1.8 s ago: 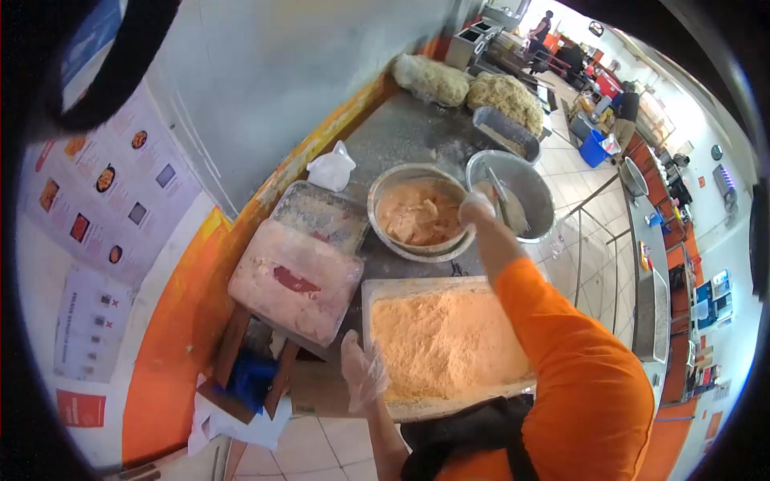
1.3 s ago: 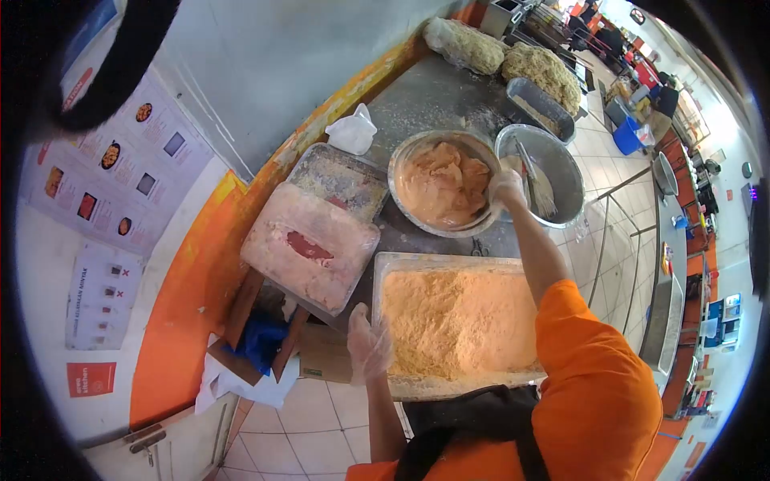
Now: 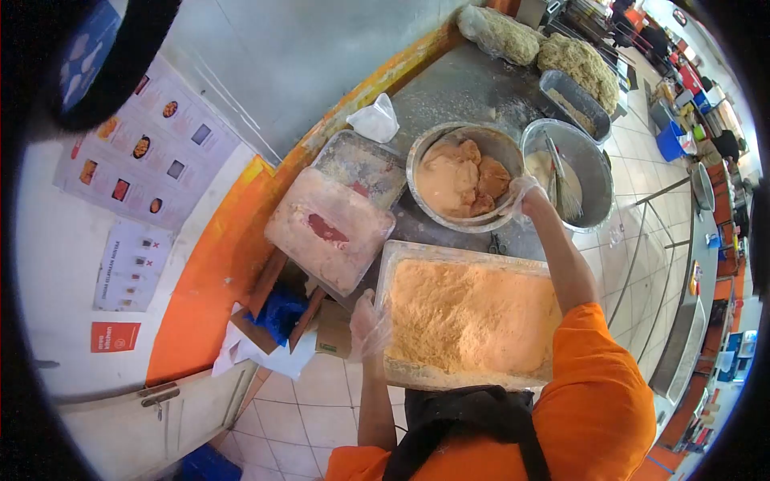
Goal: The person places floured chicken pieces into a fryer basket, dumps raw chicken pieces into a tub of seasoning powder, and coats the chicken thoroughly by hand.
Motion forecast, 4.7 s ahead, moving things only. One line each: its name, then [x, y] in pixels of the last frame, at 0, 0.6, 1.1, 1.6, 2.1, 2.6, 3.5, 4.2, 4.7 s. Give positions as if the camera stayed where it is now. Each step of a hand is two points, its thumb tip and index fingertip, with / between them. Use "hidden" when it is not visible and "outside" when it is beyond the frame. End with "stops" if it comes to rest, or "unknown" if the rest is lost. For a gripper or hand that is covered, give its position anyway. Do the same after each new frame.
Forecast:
round plastic strainer basket: [467, 176] [472, 163] [476, 163] [484, 161] [551, 66] [498, 138] [544, 217] [549, 308] [510, 168]
batch of raw chicken pieces: [467, 179] [462, 162] [471, 165] [480, 157] [544, 50] [501, 143] [551, 203] [485, 321] [485, 321]
left hand: [386, 300]/[372, 294] [374, 302]/[368, 304] [385, 315]/[379, 310] [384, 312]/[377, 306] [386, 315]/[380, 307] [384, 315]/[381, 309] [388, 307]/[385, 306] [384, 314]/[374, 308] [404, 335]/[374, 315]
right hand: [511, 179]/[509, 173] [503, 195]/[500, 181] [513, 184]/[504, 173] [519, 180]/[517, 173] [604, 132]/[596, 129] [525, 178]/[515, 171] [601, 194]/[594, 179] [539, 266]/[536, 253] [546, 167]/[544, 164]

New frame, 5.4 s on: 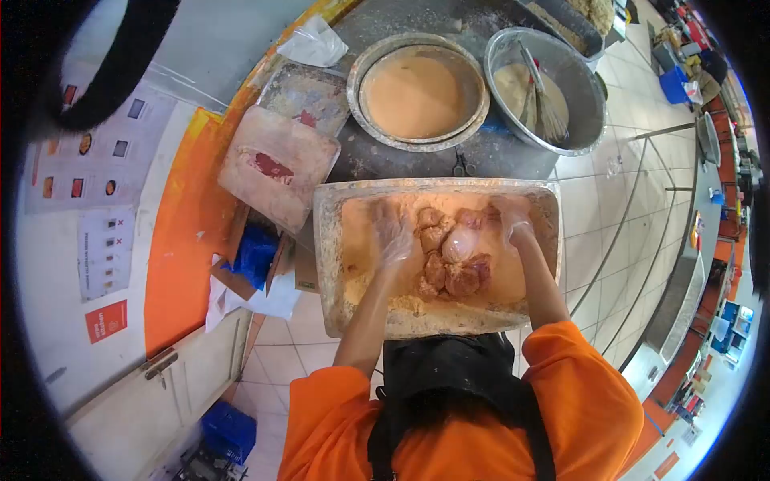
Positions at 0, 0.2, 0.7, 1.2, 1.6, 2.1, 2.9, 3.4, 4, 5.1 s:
batch of raw chicken pieces: [454, 253] [451, 254] [455, 254] [448, 260] [442, 269] [441, 261] [437, 251] [432, 245] [427, 237] [416, 268]
left hand: [408, 213]/[387, 198] [416, 223]/[404, 204] [420, 269]/[425, 229] [393, 241]/[390, 219] [401, 275]/[393, 250] [394, 266]/[392, 242] [420, 288]/[421, 276] [412, 292]/[416, 271] [428, 274]/[434, 253] [384, 262]/[373, 251]
right hand: [491, 203]/[489, 205] [450, 199]/[448, 208] [461, 214]/[461, 221] [467, 206]/[460, 203] [461, 234]/[457, 228] [477, 224]/[483, 212] [474, 294]/[473, 294] [463, 280]/[475, 278] [453, 245]/[451, 244] [457, 245]/[453, 237]

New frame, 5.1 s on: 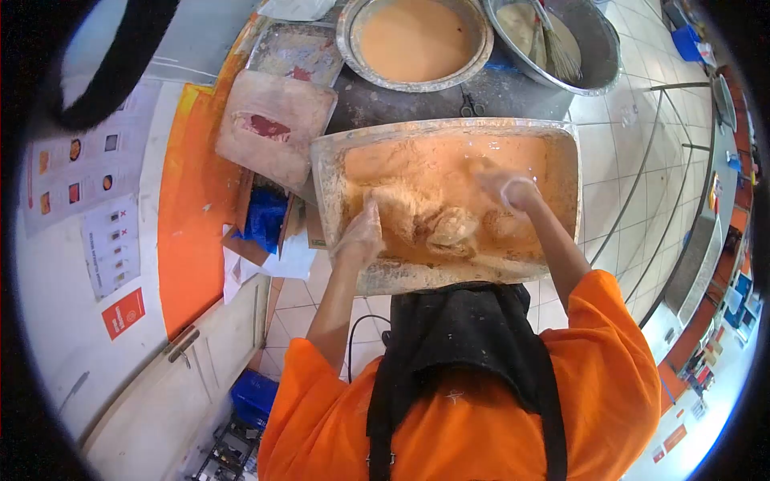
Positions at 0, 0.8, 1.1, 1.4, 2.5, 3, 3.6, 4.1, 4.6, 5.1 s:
batch of raw chicken pieces: [427, 216] [439, 195] [429, 184] [425, 186] [431, 196] [439, 205] [444, 206] [435, 222] [424, 191] [426, 196]
left hand: [392, 212]/[381, 202] [455, 213]/[440, 205] [426, 211]/[417, 181] [391, 188]/[377, 166] [423, 205]/[417, 180] [412, 180]/[394, 163] [413, 215]/[418, 181] [427, 243]/[426, 212] [393, 203]/[385, 166] [381, 186]/[380, 177]
right hand: [470, 190]/[465, 182] [487, 212]/[482, 205] [493, 200]/[492, 198] [491, 160]/[486, 151] [459, 196]/[459, 196] [428, 160]/[427, 156] [466, 185]/[463, 168] [470, 225]/[460, 214] [505, 155]/[499, 155] [453, 167]/[459, 177]

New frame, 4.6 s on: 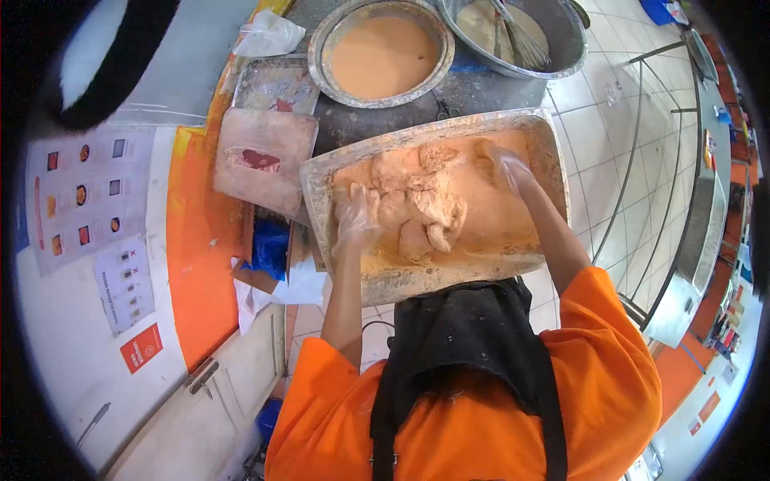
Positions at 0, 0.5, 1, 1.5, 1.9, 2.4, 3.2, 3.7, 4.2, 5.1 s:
batch of raw chicken pieces: [417, 201] [419, 205] [421, 204] [429, 208] [434, 217] [430, 220] [430, 208] [419, 218] stops
left hand: [383, 215]/[371, 182] [368, 201]/[368, 193] [417, 202]/[410, 185] [398, 162]/[383, 158] [404, 228]/[399, 201] [422, 247]/[418, 221] [402, 192]/[390, 168] [440, 213]/[431, 185] [463, 206]/[462, 205] [510, 213]/[506, 204]
right hand: [486, 153]/[481, 154] [431, 172]/[441, 181] [445, 194]/[447, 194] [426, 156]/[421, 159] [450, 193]/[442, 181] [466, 211]/[458, 204] [424, 160]/[418, 162] [446, 197]/[443, 183] [457, 208]/[452, 201] [490, 189]/[492, 181]

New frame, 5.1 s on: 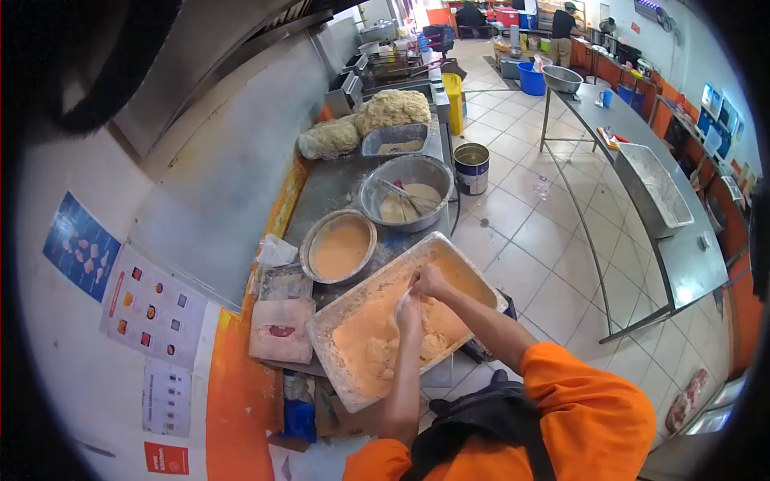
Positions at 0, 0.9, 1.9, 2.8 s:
left hand: [419, 289]/[419, 289] [461, 353]/[454, 342] [555, 450]/[555, 449] [286, 382]/[290, 382]
right hand: [410, 289]/[412, 285] [472, 232]/[466, 232] [569, 306]/[571, 306] [548, 299]/[549, 304]

